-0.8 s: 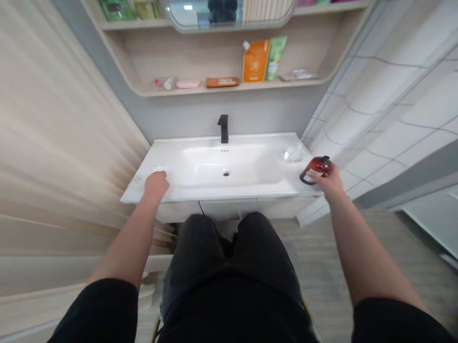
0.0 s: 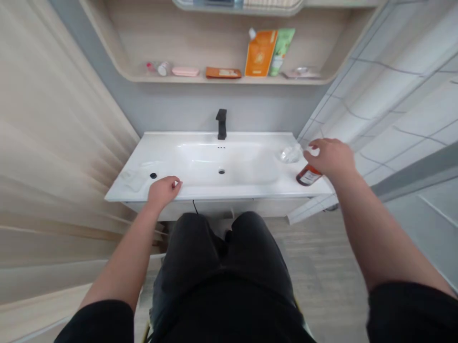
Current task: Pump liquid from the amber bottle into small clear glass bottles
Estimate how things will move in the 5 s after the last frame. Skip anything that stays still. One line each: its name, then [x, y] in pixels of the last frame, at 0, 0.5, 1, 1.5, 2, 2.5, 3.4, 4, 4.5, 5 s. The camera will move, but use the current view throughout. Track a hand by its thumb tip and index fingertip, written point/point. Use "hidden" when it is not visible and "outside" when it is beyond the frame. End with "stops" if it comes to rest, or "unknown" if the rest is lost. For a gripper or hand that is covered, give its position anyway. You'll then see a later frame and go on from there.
small square clear glass bottle: [288, 154] [288, 154] [280, 158] [224, 181] [219, 181] stops
white pump top with tube: [297, 149] [273, 157] [250, 166] [227, 175] [214, 177] [218, 176] [219, 175] [218, 176] [210, 165] [175, 178]
left hand: [179, 184]/[178, 184] [184, 183]/[181, 186] [184, 182]/[182, 184] [227, 194]/[224, 172] [217, 187]/[217, 170] [224, 182]/[223, 176] [224, 185]/[218, 175] [225, 183]/[220, 172] [217, 170]/[212, 160] [181, 177]/[170, 176]

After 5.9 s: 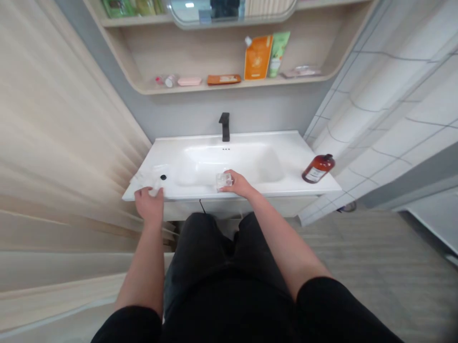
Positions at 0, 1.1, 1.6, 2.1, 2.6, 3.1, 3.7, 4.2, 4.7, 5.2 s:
amber bottle with white label: [318, 169] [318, 169] [318, 169] [279, 168] [242, 167] [230, 169] stops
small square clear glass bottle: [224, 180] [224, 181] [197, 175] [190, 172] [196, 165] [207, 166] [210, 166] stops
left hand: [161, 190]/[153, 190] [226, 190]/[220, 175] [204, 181]/[195, 171] [196, 178]/[187, 167] [201, 170]/[192, 162] [210, 171]/[202, 162] [214, 172]/[206, 163] [215, 171]/[206, 161] [215, 171]/[206, 159] [216, 170]/[206, 157]
right hand: [220, 191]/[223, 177] [222, 188]/[227, 170] [327, 170]/[357, 163] unknown

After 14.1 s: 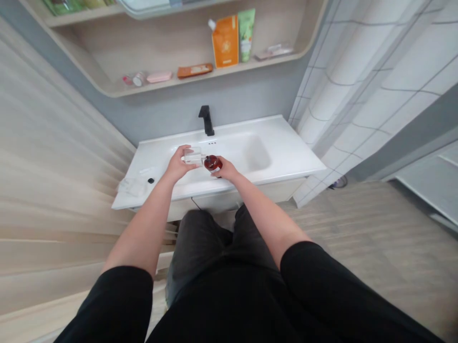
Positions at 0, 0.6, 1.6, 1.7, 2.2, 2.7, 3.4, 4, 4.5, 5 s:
small square clear glass bottle: [192, 158] [193, 159] [193, 158] [193, 158] [194, 154] [197, 150] [201, 147] [204, 146] stops
left hand: [200, 166]/[190, 148] [199, 166]/[191, 147] [198, 167]/[192, 146] [199, 166]/[192, 146] [198, 164]/[194, 143] [200, 161]/[198, 137] [202, 157]/[204, 133] [204, 157]/[210, 135] [205, 157]/[212, 136] [206, 157]/[214, 136]

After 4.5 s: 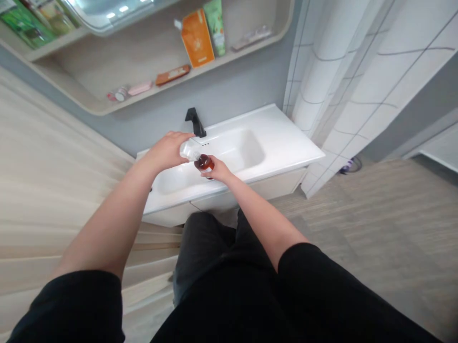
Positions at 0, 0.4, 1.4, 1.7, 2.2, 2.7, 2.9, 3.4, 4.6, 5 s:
amber bottle with white label: [205, 164] [204, 165] [214, 162] [250, 148] [287, 135] [281, 136] stops
small square clear glass bottle: [190, 150] [191, 150] [180, 174] [184, 174] [189, 173] [191, 171] [196, 173] [199, 172] [200, 193] [201, 203]
white pump top with tube: [139, 201] [139, 201] [139, 201] [139, 201] [139, 201] [139, 201] [139, 201] [139, 201] [154, 206] [161, 213]
left hand: [192, 162]/[197, 139] [193, 161]/[198, 140] [186, 177]/[176, 175] [191, 180]/[181, 175] [192, 180]/[183, 174] [195, 178]/[189, 171] [199, 181]/[191, 170] [181, 185]/[177, 177] [159, 205]/[161, 205] [166, 213]/[165, 215]
right hand: [201, 176]/[203, 160] [201, 176]/[202, 160] [207, 172]/[213, 158] [241, 157]/[250, 143] [274, 139]/[287, 130] [217, 178]/[218, 164] [192, 184]/[195, 164] [193, 181]/[201, 169] [195, 205]/[200, 185] [198, 216]/[197, 193]

